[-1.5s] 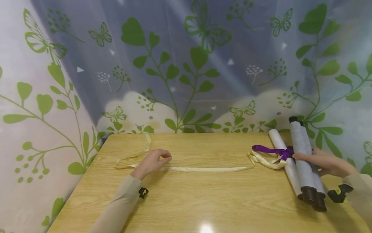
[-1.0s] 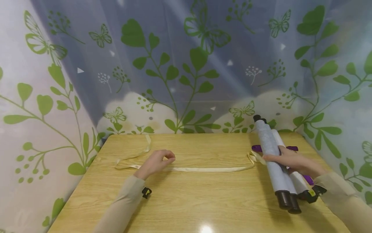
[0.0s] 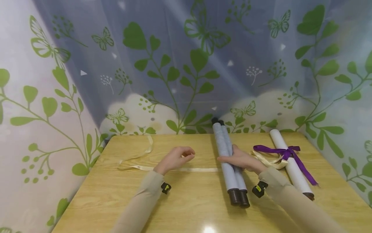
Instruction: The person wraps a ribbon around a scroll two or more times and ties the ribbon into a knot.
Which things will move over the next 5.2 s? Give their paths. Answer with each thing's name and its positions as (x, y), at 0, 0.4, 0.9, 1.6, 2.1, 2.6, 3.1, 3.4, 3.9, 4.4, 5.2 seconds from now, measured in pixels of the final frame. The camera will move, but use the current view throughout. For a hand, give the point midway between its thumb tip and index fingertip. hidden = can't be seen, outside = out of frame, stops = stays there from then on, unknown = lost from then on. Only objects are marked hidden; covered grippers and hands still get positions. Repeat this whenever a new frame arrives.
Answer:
blue-grey double scroll with dark ends: (228, 161) (219, 161) (211, 163) (206, 167) stops
cream satin ribbon: (201, 170) (201, 170) (201, 170) (201, 170) (201, 170) (193, 170) (193, 164) (194, 162) (192, 162) (193, 158) (201, 135)
left hand: (194, 153) (200, 150) (205, 151) (204, 153) (200, 154) (192, 167) (193, 161) (194, 159) (184, 159) (191, 145) (200, 135)
right hand: (224, 149) (215, 149) (208, 152) (203, 156) (204, 155) (215, 166) (213, 159) (214, 158) (223, 154) (220, 140) (197, 138)

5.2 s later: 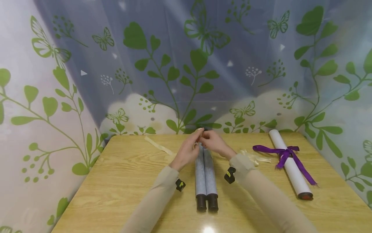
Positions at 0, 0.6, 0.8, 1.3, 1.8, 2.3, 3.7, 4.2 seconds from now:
cream satin ribbon: (201, 135) (199, 140) (200, 140) (202, 142) (200, 141) (202, 144) (203, 147) (204, 151)
left hand: (199, 135) (197, 135) (197, 134) (201, 141) (202, 142) (199, 140) (158, 129) (145, 130)
right hand: (197, 138) (200, 136) (201, 134) (200, 133) (198, 132) (200, 130) (240, 117) (257, 115)

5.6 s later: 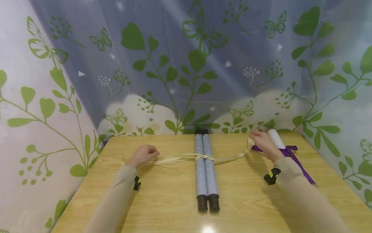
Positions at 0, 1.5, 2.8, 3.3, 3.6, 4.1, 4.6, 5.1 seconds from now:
left hand: (160, 153) (189, 155) (200, 133) (204, 131) stops
right hand: (246, 132) (211, 152) (223, 150) (222, 134) (221, 121) (207, 114) (200, 134) (201, 130)

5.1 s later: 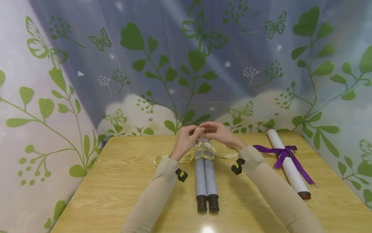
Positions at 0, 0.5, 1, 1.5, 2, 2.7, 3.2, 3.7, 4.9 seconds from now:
left hand: (203, 131) (197, 131) (188, 148) (181, 131) (171, 110) (196, 115) (205, 139) (204, 133) (197, 127)
right hand: (200, 130) (201, 128) (203, 126) (203, 125) (203, 125) (204, 124) (205, 124) (204, 125) (206, 155)

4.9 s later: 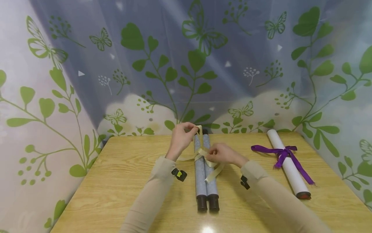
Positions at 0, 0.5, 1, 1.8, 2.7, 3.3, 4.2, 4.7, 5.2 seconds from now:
left hand: (197, 127) (196, 126) (196, 127) (197, 128) (198, 128) (197, 129) (197, 129) (188, 131) (179, 138)
right hand: (206, 155) (215, 164) (228, 152) (203, 154) (209, 150) (207, 148) (206, 146) (213, 146) (220, 144)

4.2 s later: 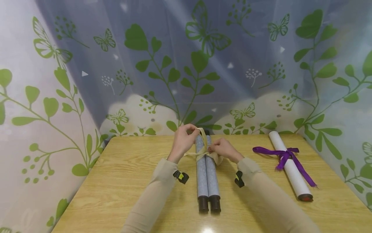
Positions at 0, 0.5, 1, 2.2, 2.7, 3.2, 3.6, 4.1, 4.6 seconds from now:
left hand: (199, 130) (190, 132) (180, 138) (169, 149) (167, 152) (166, 153) (168, 145) (168, 134) (170, 133)
right hand: (208, 147) (214, 147) (221, 145) (232, 149) (236, 152) (238, 154) (236, 150) (235, 146) (233, 146)

